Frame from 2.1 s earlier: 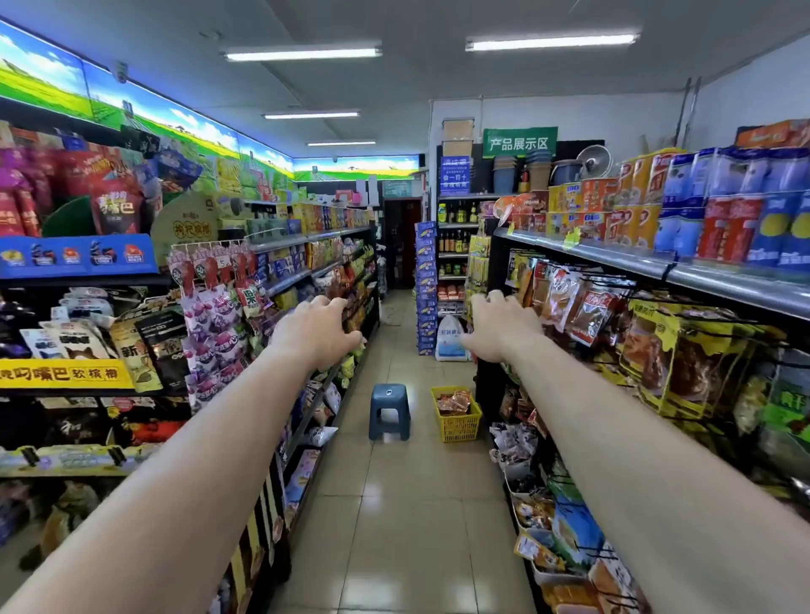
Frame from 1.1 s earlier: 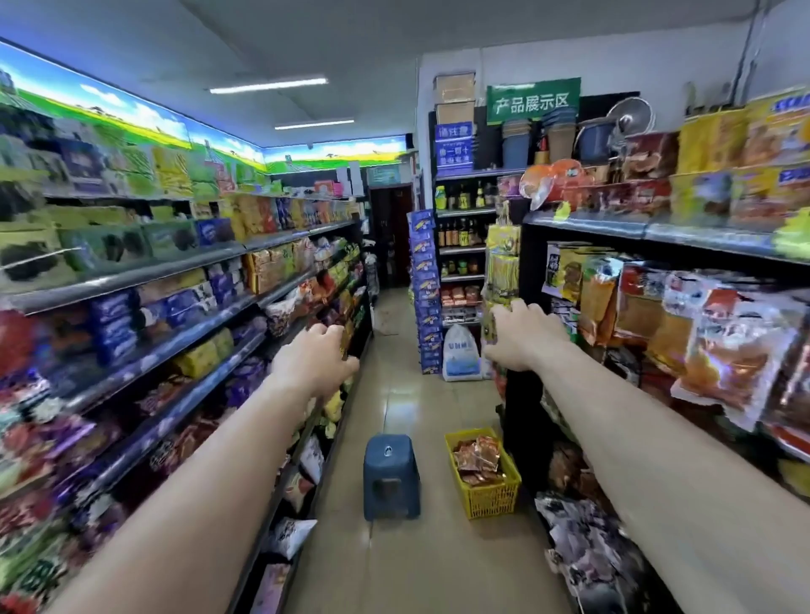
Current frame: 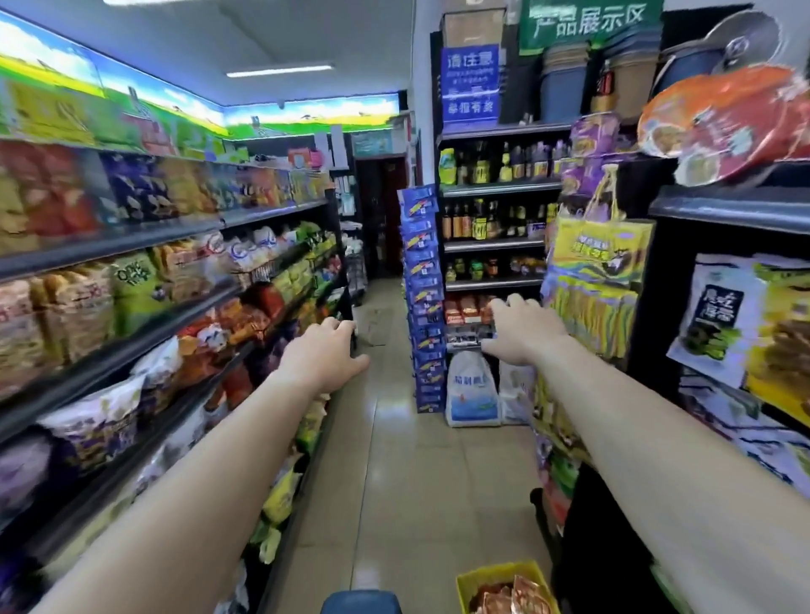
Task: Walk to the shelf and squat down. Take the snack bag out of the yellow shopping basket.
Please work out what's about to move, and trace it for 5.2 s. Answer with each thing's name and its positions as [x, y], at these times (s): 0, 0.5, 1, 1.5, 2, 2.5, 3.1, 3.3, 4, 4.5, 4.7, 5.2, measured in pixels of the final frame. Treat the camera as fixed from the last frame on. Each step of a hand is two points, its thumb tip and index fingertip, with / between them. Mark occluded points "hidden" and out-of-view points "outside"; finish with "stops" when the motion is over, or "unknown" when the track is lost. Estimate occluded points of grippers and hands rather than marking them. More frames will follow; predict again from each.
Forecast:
left hand: [368, 356]/[353, 325] [420, 274]/[409, 258] [446, 261]/[442, 252] [475, 264]/[478, 254] [501, 309]/[506, 296] [544, 368]/[567, 357] [507, 486]/[527, 479] [506, 526]/[523, 519] [505, 591]/[521, 585] [513, 597]/[526, 588] [521, 610]/[528, 600] outside/[531, 606]
right hand: [479, 342]/[496, 311] [479, 272]/[489, 255] [475, 258]/[487, 249] [493, 263]/[509, 254] [532, 318]/[557, 306] [578, 405]/[623, 409] [526, 531]/[562, 547] [526, 572]/[558, 599] outside outside outside outside

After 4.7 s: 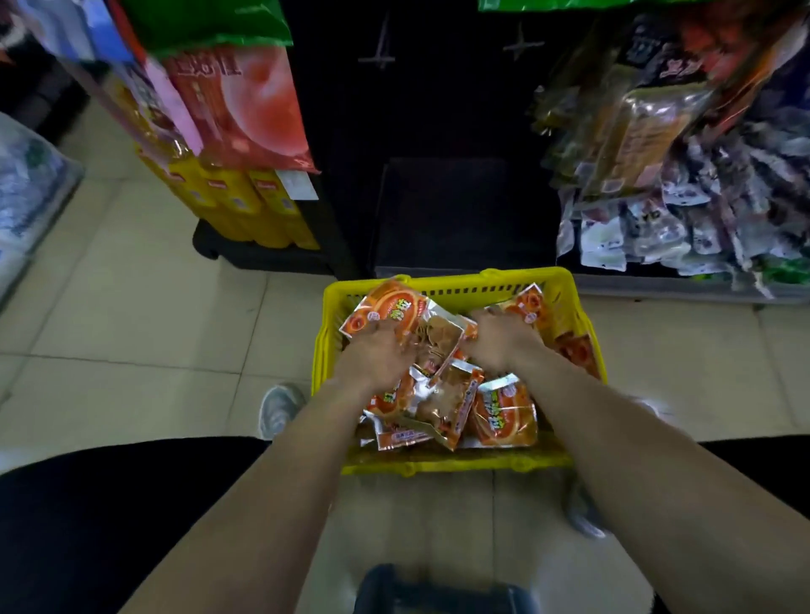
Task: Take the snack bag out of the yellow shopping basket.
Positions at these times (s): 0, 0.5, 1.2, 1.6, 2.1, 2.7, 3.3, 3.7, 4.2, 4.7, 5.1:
orange snack bag: [408, 325] [413, 326] [533, 314] [524, 337] [458, 375] [429, 401] [461, 362] [463, 357] [468, 338] [490, 186] [431, 155]
orange snack bag: [428, 399] [428, 399] [428, 399] [428, 399] [394, 411] [369, 404] [420, 374] [423, 373] [443, 325] [489, 176] [436, 153]
left hand: [418, 343]/[393, 322] [409, 352]/[389, 324] [429, 353]/[423, 324] [426, 373]/[420, 341] [385, 348]/[383, 339] [367, 339]/[364, 337] [421, 344]/[416, 331] [421, 336]/[417, 319] [423, 307]/[418, 307] [394, 236]/[386, 222] [407, 204]/[398, 189]
right hand: [452, 343]/[473, 315] [424, 347]/[447, 298] [562, 299]/[560, 298] [546, 319]/[546, 327] [456, 349]/[458, 342] [422, 376]/[419, 356] [470, 335]/[484, 343] [481, 334]/[491, 332] [485, 313]/[492, 323] [522, 167]/[536, 188] [460, 155]/[463, 161]

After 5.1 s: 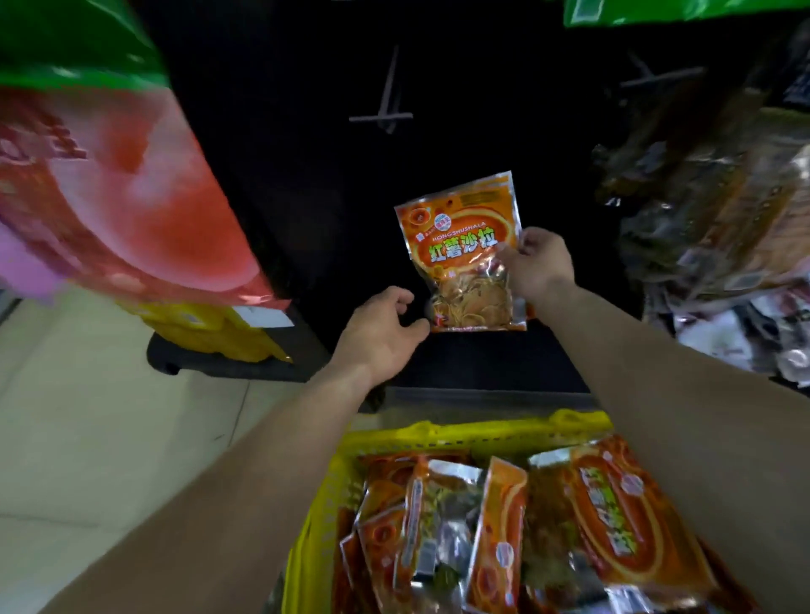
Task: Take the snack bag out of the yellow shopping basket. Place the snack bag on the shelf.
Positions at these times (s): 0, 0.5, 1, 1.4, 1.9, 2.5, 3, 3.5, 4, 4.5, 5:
orange snack bag: [466, 257] [429, 220] [431, 218] [428, 207] stops
orange snack bag: [468, 248] [442, 195] [443, 161] stops
orange snack bag: [462, 532] [462, 532] [462, 532] [462, 532] [462, 532] [462, 532] [469, 538] [459, 554] outside [452, 542] [466, 501]
orange snack bag: [607, 525] [607, 525] [607, 525] [607, 525] [607, 525] [607, 525] [607, 525] [607, 525] [607, 525] [607, 525] [585, 524]
left hand: [427, 317]/[412, 292] [448, 299]/[429, 258] [446, 294]/[427, 249] [442, 289]/[427, 243] [434, 286]/[423, 240] [439, 483]/[423, 439] [505, 590]/[487, 541] [432, 582]/[445, 597] outside [464, 579]/[451, 525] [465, 522]/[457, 479]
right hand: [497, 242]/[501, 248] [454, 209]/[454, 212] [459, 260]/[461, 242] [460, 270]/[460, 237] [452, 271]/[456, 233] [557, 456]/[545, 419] [528, 580]/[507, 529] [524, 554]/[538, 471] outside [713, 526]/[709, 491] [690, 541]/[701, 510]

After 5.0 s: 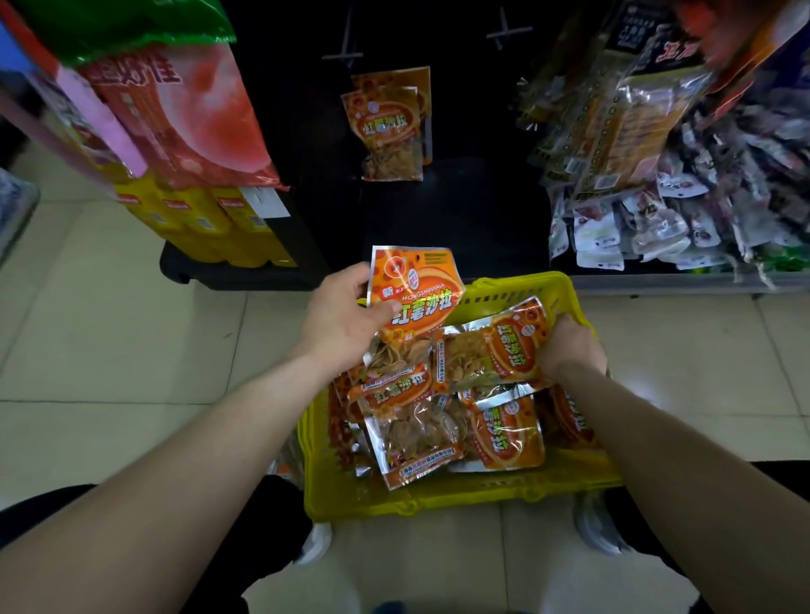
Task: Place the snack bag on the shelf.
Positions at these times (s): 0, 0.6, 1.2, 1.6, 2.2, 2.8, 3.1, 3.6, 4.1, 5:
orange snack bag: [408, 310] [381, 281] [404, 284] [440, 276] [434, 261] [432, 261] [451, 264] [450, 271] [432, 256] [407, 166]
orange snack bag: [494, 349] [505, 341] [473, 325] [478, 299] [466, 267] [463, 270] [469, 269] [463, 279] [436, 261] [407, 169]
left hand: [401, 299]/[397, 280] [360, 250]/[365, 240] [378, 249]/[397, 239] [439, 261]/[423, 233] [411, 230]/[406, 202] [398, 221]/[387, 203] [405, 219]/[405, 199] [425, 240]/[399, 212] [395, 221]/[372, 200] [374, 224]/[369, 213]
right hand: [551, 346]/[562, 331] [532, 289]/[522, 291] [503, 235]/[501, 238] [501, 212]/[509, 217] [499, 219]/[504, 195] [484, 225]/[504, 216] [490, 217]/[516, 215] [468, 221]/[487, 217] [469, 208]/[474, 207] [420, 140]/[430, 138]

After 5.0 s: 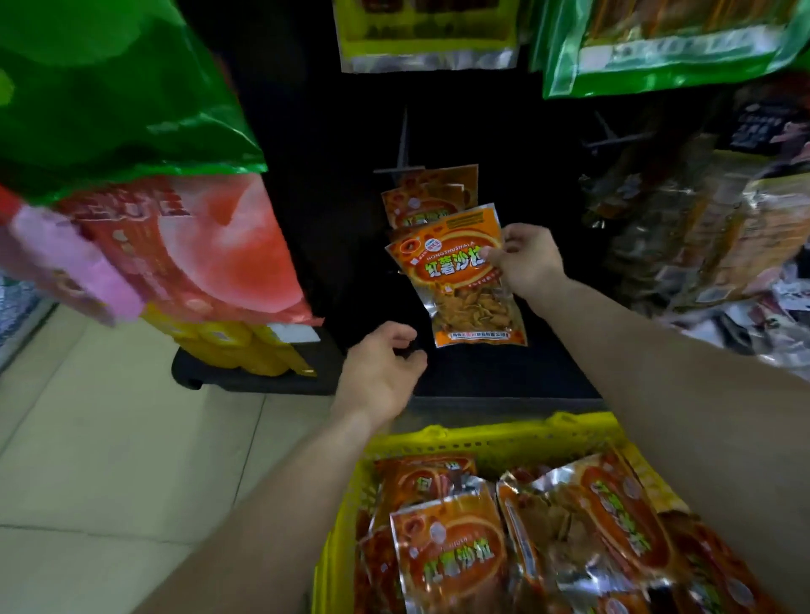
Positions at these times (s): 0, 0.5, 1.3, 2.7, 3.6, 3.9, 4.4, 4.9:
orange snack bag: [462, 276] [431, 241] [434, 231] stops
orange snack bag: [462, 279] [427, 246] [441, 248] stops
orange snack bag: [453, 563] hidden hidden [461, 573] [469, 534] [446, 478] [436, 453] [471, 439]
orange snack bag: hidden hidden hidden [605, 537] [590, 536] [600, 539] outside outside
left hand: [422, 349]/[415, 331] [449, 310]/[432, 277] [447, 317]/[436, 277] [441, 570]/[406, 512] [462, 537]/[450, 514] [437, 512]/[432, 495] [391, 509]/[386, 476] [503, 492]/[518, 465]
right hand: [476, 244]/[487, 242] [448, 223]/[455, 224] [483, 311]/[490, 297] [498, 538]/[497, 546] [643, 534]/[637, 505] [639, 499]/[623, 487] outside [701, 518]/[698, 510]

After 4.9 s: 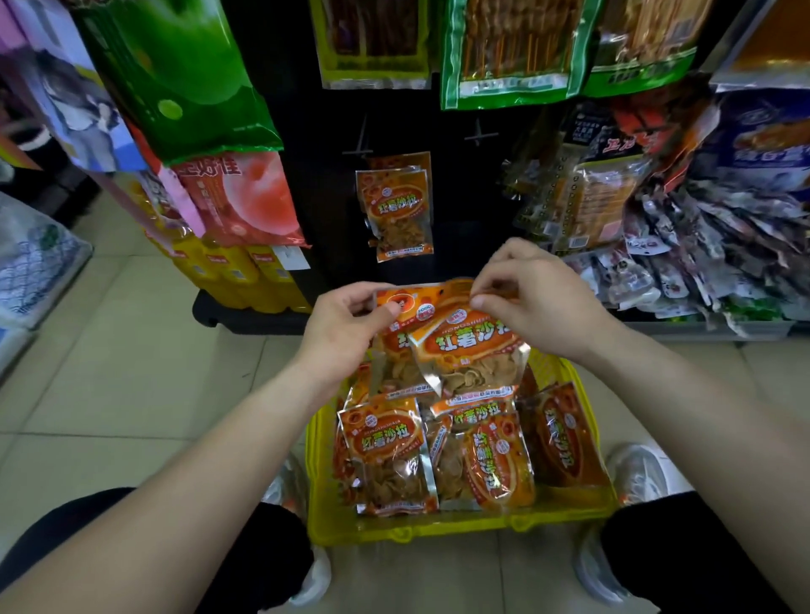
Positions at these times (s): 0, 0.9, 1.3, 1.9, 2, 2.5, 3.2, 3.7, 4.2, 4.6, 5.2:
orange snack bag: [411, 335] [433, 331] [443, 333] [439, 345] [438, 346] [418, 316] [416, 293] [419, 288] [454, 254] [402, 232] [395, 218]
orange snack bag: [466, 352] [472, 343] [451, 340] [445, 350] [443, 349] [421, 320] [420, 310] [427, 305] [453, 260] [403, 238] [394, 235]
left hand: [396, 302]/[402, 289] [418, 285]/[416, 273] [403, 274]/[410, 271] [396, 273]/[402, 279] [394, 275]/[401, 279] [366, 262]/[377, 272] [357, 251]/[367, 256] [361, 245]/[367, 254] [372, 308]/[363, 292] [399, 278]/[392, 258] [412, 273]/[397, 240]
right hand: [471, 300]/[473, 300] [466, 270]/[489, 262] [465, 278]/[466, 278] [470, 274]/[468, 276] [470, 277]/[470, 278] [465, 272]/[457, 276] [454, 279]/[451, 278] [459, 271]/[458, 274] [481, 236]/[481, 245] [419, 220]/[424, 223] [421, 236]/[433, 231]

